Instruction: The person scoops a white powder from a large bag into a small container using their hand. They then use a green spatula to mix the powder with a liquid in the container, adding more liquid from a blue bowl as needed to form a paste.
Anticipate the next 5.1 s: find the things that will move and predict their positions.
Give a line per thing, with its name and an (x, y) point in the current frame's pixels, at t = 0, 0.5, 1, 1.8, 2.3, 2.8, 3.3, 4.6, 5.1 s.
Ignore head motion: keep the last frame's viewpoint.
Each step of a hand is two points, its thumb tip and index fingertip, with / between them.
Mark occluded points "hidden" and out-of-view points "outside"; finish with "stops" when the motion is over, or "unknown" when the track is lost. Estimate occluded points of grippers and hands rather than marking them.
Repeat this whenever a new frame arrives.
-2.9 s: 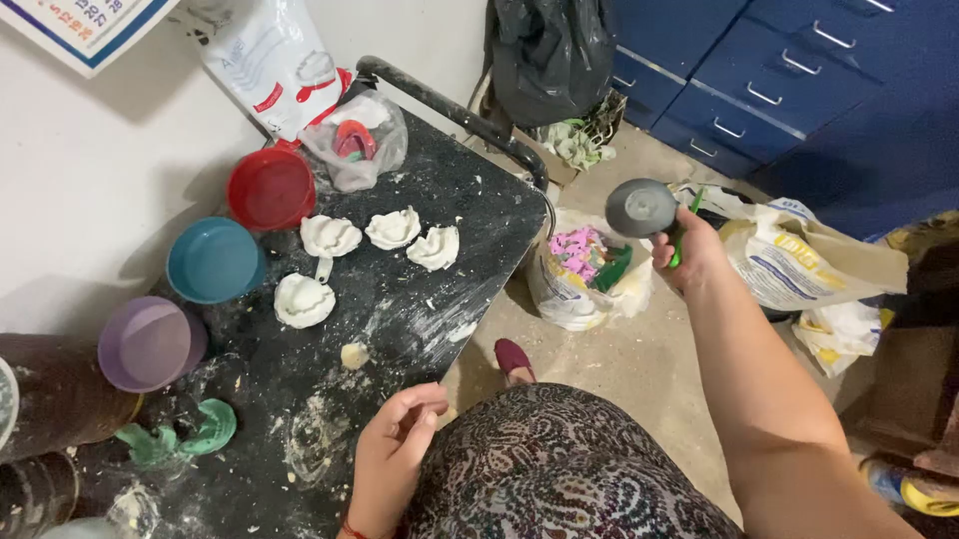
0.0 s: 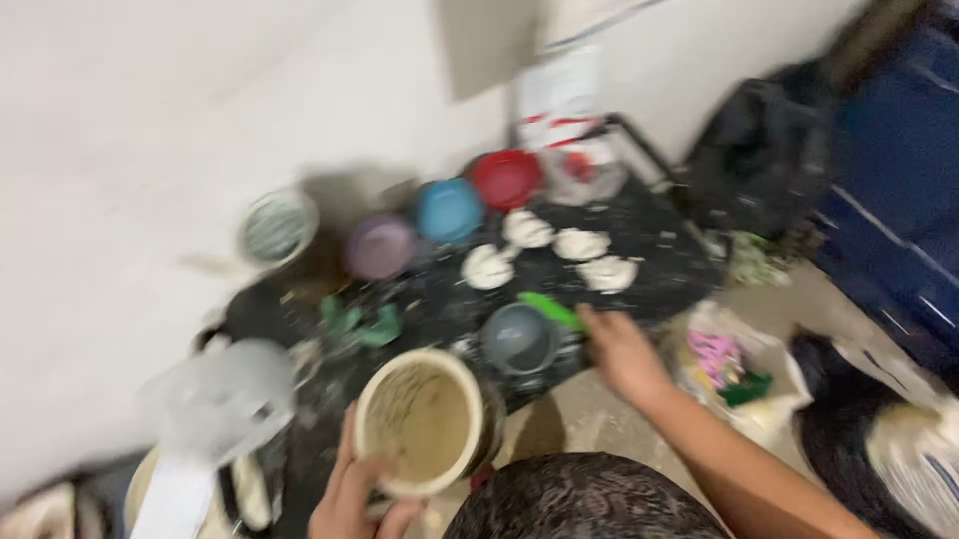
dark canister with cream rim: (427, 422) (658, 375) (827, 341) outside outside outside outside outside outside
right hand: (596, 351)/(581, 306) (773, 456)/(779, 465) outside (956, 521)/(942, 510) outside (916, 506)/(902, 512) (957, 476)/outside outside outside

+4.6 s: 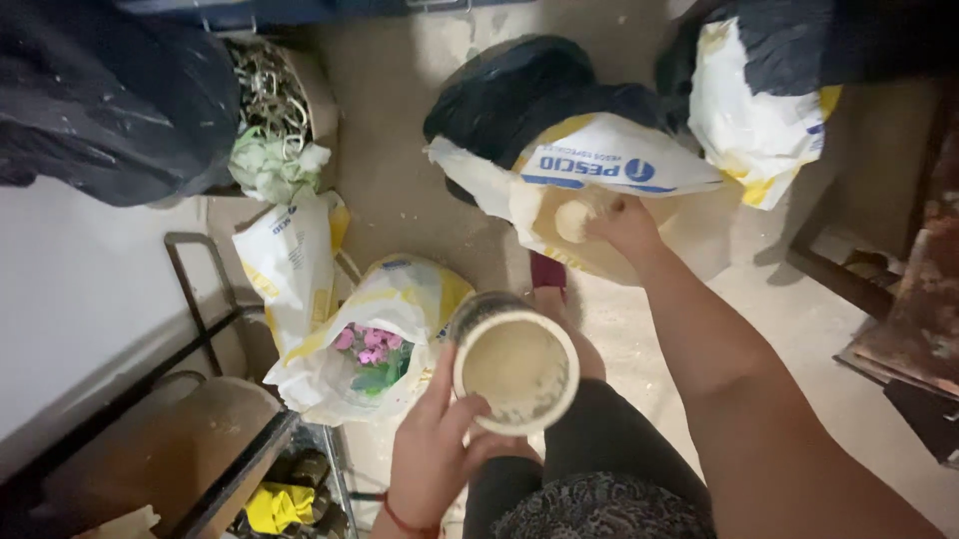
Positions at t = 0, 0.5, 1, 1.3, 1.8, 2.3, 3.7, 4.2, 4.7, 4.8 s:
dark canister with cream rim: (512, 367) (534, 297) (575, 463) outside (587, 477) (559, 415) (494, 348) (497, 355) stops
clear plastic scoop cup: (581, 219) (658, 253) (654, 479) outside outside (658, 346) hidden hidden hidden hidden
left hand: (510, 429)/(479, 412) (534, 354)/(502, 327) outside/(554, 501) outside outside/(538, 479) (533, 481)/(510, 436) (489, 403)/(466, 386) (497, 410)/(466, 391) stops
right hand: (586, 224)/(613, 214) (674, 283)/(720, 263) (682, 534)/outside outside outside (671, 402)/(732, 377) (577, 177)/(599, 166) (554, 203)/(572, 192) (557, 215)/(569, 207) (560, 217)/(572, 211)

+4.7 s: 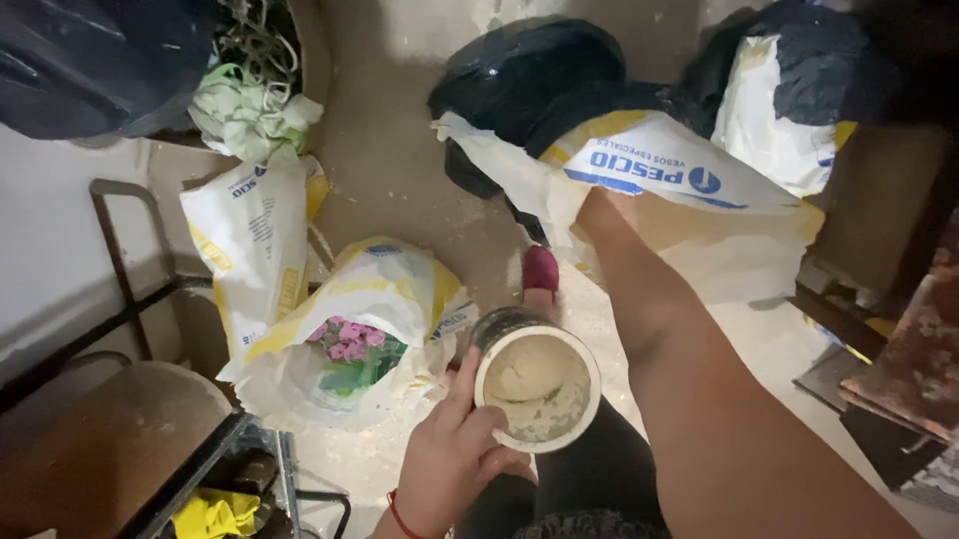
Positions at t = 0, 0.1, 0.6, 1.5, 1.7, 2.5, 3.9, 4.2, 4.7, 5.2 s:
dark canister with cream rim: (533, 383) (531, 385) (553, 410) (602, 423) (602, 395) outside (630, 497) (577, 444) (569, 388) (597, 422)
clear plastic scoop cup: hidden hidden (606, 224) (677, 264) (682, 265) outside (765, 282) (717, 268) (658, 250) (616, 237)
left hand: (529, 448)/(493, 427) (525, 451)/(493, 429) (542, 479)/(510, 455) (565, 490)/(549, 474) (582, 467)/(546, 434) outside outside (554, 516)/(527, 498) (560, 452)/(526, 433) (590, 497)/(548, 470)
right hand: (569, 220)/(583, 214) (572, 223)/(585, 217) (617, 246)/(657, 216) (685, 276)/(713, 261) (691, 282)/(721, 261) outside (767, 319)/(805, 322) (641, 234)/(677, 222) (609, 208)/(604, 209) (620, 243)/(644, 217)

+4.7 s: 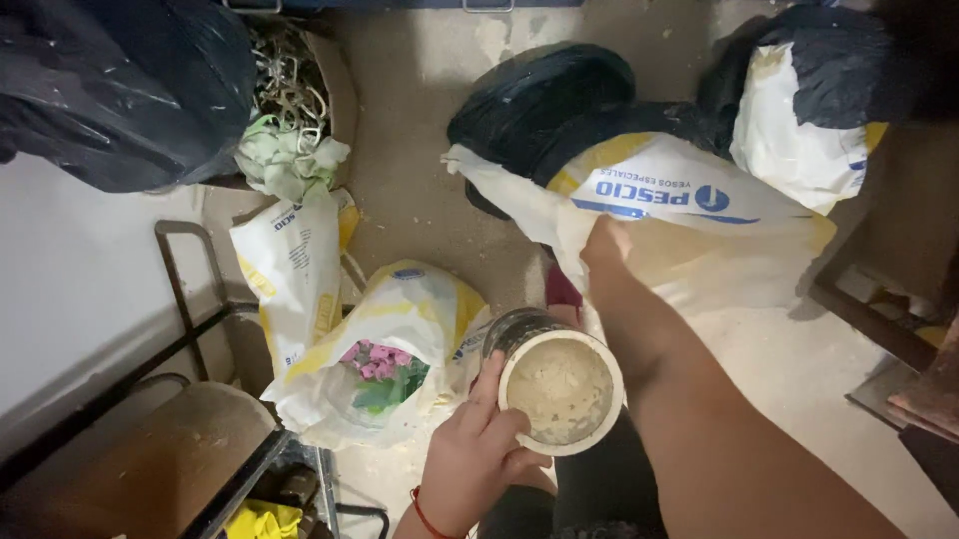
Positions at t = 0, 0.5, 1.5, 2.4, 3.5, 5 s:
dark canister with cream rim: (556, 386) (576, 415) (754, 537) outside outside outside
clear plastic scoop cup: (649, 256) (613, 245) outside hidden hidden hidden
left hand: (548, 445)/(516, 427) (570, 484)/(531, 459) outside outside outside outside
right hand: (610, 217)/(607, 218) (615, 250)/(640, 224) outside unknown

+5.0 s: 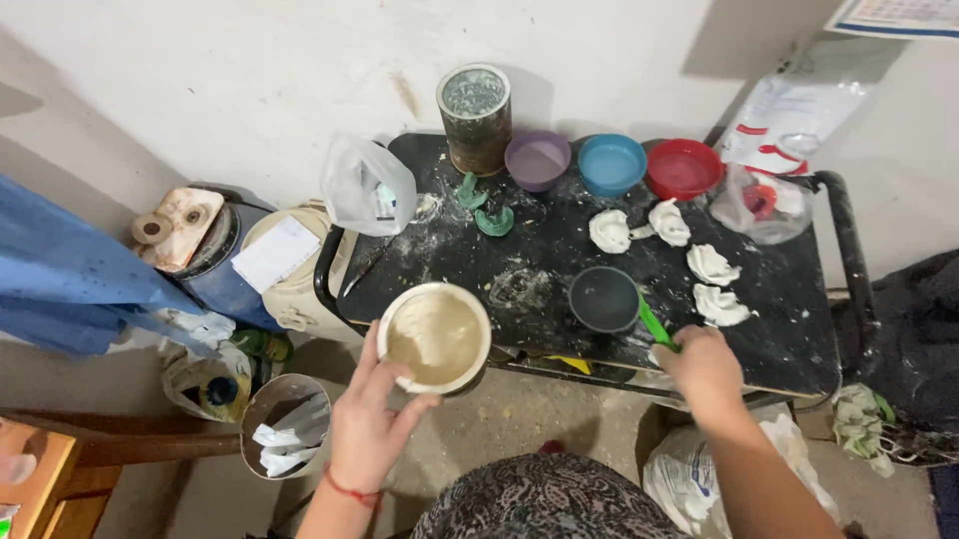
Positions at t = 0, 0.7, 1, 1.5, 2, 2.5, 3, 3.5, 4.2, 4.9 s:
green spatula: (653, 322) (624, 280) (551, 251) (587, 279) (630, 273) (639, 307) (571, 288) (595, 277) (641, 290) (586, 285)
dark canister with cream rim: (433, 338) (511, 255) (518, 253) (529, 250) (532, 251) (529, 250) (534, 263) (534, 259) (533, 253) (536, 264)
left hand: (439, 396)/(407, 383) (484, 292)/(473, 263) (490, 287)/(484, 253) (513, 291)/(503, 257) (508, 293)/(500, 261) (511, 287)/(502, 258) (523, 310)/(514, 273) (522, 307)/(512, 272) (516, 295)/(506, 265) (525, 311)/(517, 276)
right hand: (657, 346)/(673, 349) (654, 287)/(657, 275) (554, 258)/(557, 248) (608, 266)/(600, 269) (675, 269)/(661, 270) (641, 330)/(644, 325) (582, 275)/(580, 279) (627, 262)/(620, 266) (640, 312)/(642, 302) (607, 267)/(601, 272)

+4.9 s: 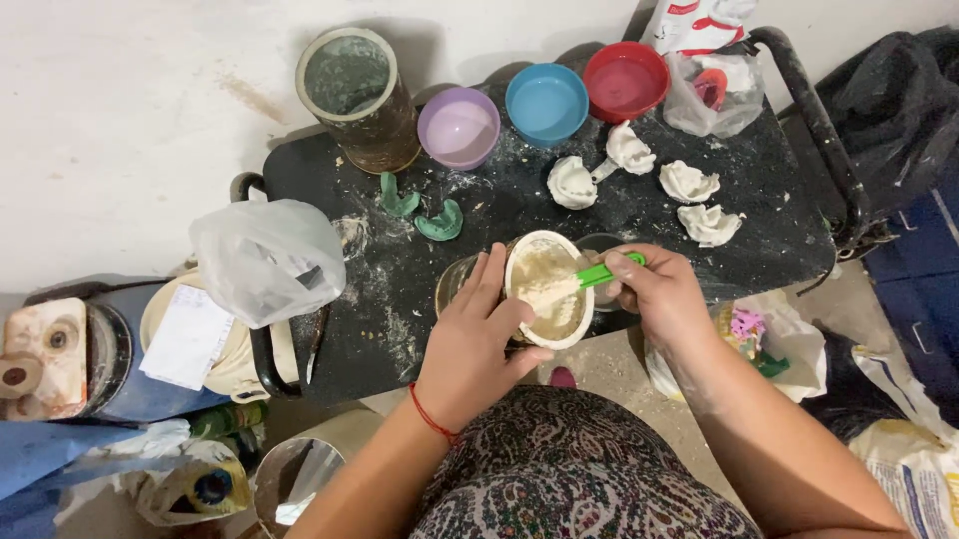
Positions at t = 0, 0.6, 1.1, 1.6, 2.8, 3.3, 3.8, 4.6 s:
green spatula: (589, 277) (653, 256) (635, 280) (572, 278) (648, 260) (636, 281) (653, 262) (578, 283)
dark canister with cream rim: (536, 290) (525, 272) (531, 277) (537, 290) (522, 276) (522, 286) (526, 291) (533, 295)
left hand: (547, 349)/(523, 317) (527, 330)/(501, 302) (534, 335)/(506, 306) (551, 352)/(526, 318) (524, 333)/(498, 304) (522, 341)/(497, 316) (529, 353)/(499, 325) (543, 354)/(517, 326)
right hand: (607, 250)/(598, 254) (676, 254)/(673, 248) (649, 281)/(648, 276) (578, 284)/(570, 272) (660, 257)/(657, 249) (647, 281)/(641, 273) (673, 264)/(668, 254) (593, 266)/(587, 270)

